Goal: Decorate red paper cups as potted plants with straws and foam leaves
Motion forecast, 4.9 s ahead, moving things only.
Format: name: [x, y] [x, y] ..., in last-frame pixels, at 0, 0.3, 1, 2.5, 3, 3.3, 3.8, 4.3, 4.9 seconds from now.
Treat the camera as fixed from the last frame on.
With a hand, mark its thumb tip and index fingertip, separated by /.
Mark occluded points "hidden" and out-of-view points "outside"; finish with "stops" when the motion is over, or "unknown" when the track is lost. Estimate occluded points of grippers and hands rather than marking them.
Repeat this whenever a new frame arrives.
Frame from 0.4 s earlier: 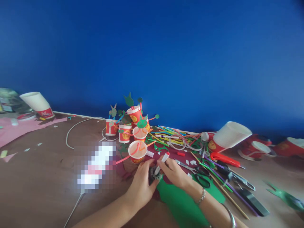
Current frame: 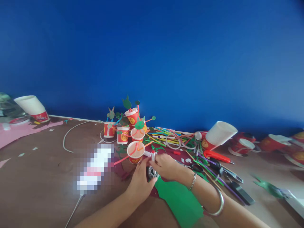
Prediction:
white marker with red end: [153, 158] [150, 164] [164, 170] [171, 158] [173, 158] [173, 169] [168, 173] [166, 172] [158, 165]
small tape roll: [152, 172] [150, 173] [152, 172] [158, 180] stops
left hand: [152, 178]/[151, 159] [152, 177]/[151, 161] [154, 176]/[152, 160] [157, 187]/[157, 166] stops
right hand: [153, 161]/[155, 167] [151, 167]/[150, 168] [157, 170]/[155, 173] [170, 154]/[164, 157] [171, 155]/[167, 160] [170, 164]/[171, 171] [162, 171]/[164, 177] [160, 171]/[164, 178] [156, 168]/[161, 176]

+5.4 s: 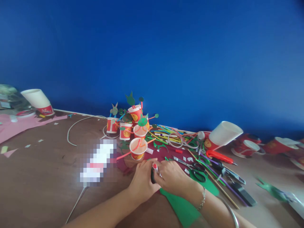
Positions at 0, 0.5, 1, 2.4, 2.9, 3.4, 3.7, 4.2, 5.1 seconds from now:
white marker with red end: [156, 168] [168, 181] [170, 174] [178, 160] stops
small tape roll: [153, 176] [156, 175] [157, 175] [167, 185] [167, 186] [168, 187] [168, 187] [169, 187] [166, 186]
left hand: [157, 182]/[159, 163] [162, 183]/[158, 162] [163, 184]/[158, 162] [165, 193]/[170, 173] [166, 195]/[171, 172] [164, 196]/[171, 175] [160, 192]/[170, 174] [165, 192]/[170, 174] [163, 210]/[171, 190]
right hand: [157, 170]/[157, 172] [163, 177]/[161, 183] [164, 173]/[163, 179] [176, 157]/[170, 157] stops

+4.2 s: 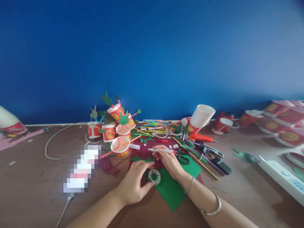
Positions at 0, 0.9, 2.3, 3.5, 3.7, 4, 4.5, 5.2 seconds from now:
white marker with red end: [161, 150] [161, 150] [161, 151] [161, 151] [161, 151] [161, 151] [159, 152] [137, 169]
left hand: [151, 182]/[155, 164] [154, 198]/[159, 179] [156, 191]/[161, 175] [154, 187]/[155, 164] [155, 188]/[157, 166] [160, 201]/[163, 177] [165, 206]/[164, 179] [169, 204]/[164, 181]
right hand: [159, 148]/[154, 150] [158, 149]/[154, 150] [158, 149]/[154, 150] [158, 149]/[153, 150] [158, 149]/[153, 150] [158, 149]/[153, 150] [155, 151]/[155, 157] [137, 177]/[144, 175]

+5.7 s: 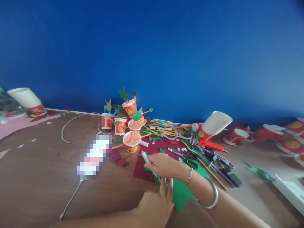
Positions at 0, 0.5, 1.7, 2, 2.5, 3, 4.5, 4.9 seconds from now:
white marker with red end: [147, 161] [155, 156] [176, 162] [180, 168] [187, 185] [183, 205] [171, 212] [186, 208]
left hand: [174, 202]/[170, 179] [171, 200]/[170, 179] [157, 187]/[170, 178] [158, 185]/[169, 177] [161, 184]/[170, 178] [166, 182]/[163, 187] [168, 179]/[168, 182] [168, 180]/[167, 182]
right hand: [145, 165]/[151, 167] [153, 156]/[159, 163] [172, 160]/[170, 167] [176, 166]/[174, 172] [181, 181]/[179, 186] [178, 199]/[175, 198] [175, 216]/[164, 207] [180, 205]/[173, 206]

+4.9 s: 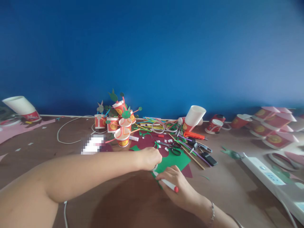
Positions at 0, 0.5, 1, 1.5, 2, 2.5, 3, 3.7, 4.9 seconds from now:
white marker with red end: [167, 182] [171, 170] [176, 158] [169, 154] [168, 148] [166, 151] [165, 152] [165, 146] [163, 149]
small tape roll: [155, 166] [155, 166] [151, 165] hidden hidden hidden hidden hidden [144, 143]
green foam sheet: [166, 163] [166, 163] [166, 163] [156, 162] [157, 156] [156, 157] [156, 158] [158, 159] [157, 162]
left hand: [154, 164]/[153, 167] [154, 165]/[153, 168] [151, 172]/[153, 167] [162, 194]/[167, 179] [160, 183]/[162, 172] [160, 182]/[162, 173] [155, 181]/[163, 173] [146, 173]/[156, 166] [147, 144]/[150, 142]
right hand: [162, 181]/[157, 183] [165, 170]/[163, 175] [174, 156]/[171, 159] [168, 148]/[164, 153] [162, 144]/[160, 147] [159, 147]/[164, 152] [158, 149]/[164, 153] [158, 141]/[161, 147] [156, 147]/[162, 150]

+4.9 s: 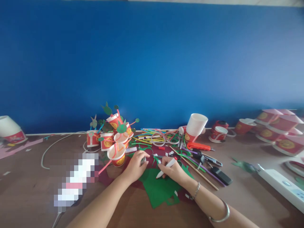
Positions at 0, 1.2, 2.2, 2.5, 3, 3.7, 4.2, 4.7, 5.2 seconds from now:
right hand: [157, 165]/[164, 169] [156, 163]/[162, 167] [158, 162]/[163, 167] [159, 163]/[165, 168] [160, 166]/[166, 169] [162, 164]/[168, 167] [162, 165]/[167, 168] [160, 162]/[166, 167] [160, 159]/[166, 165]

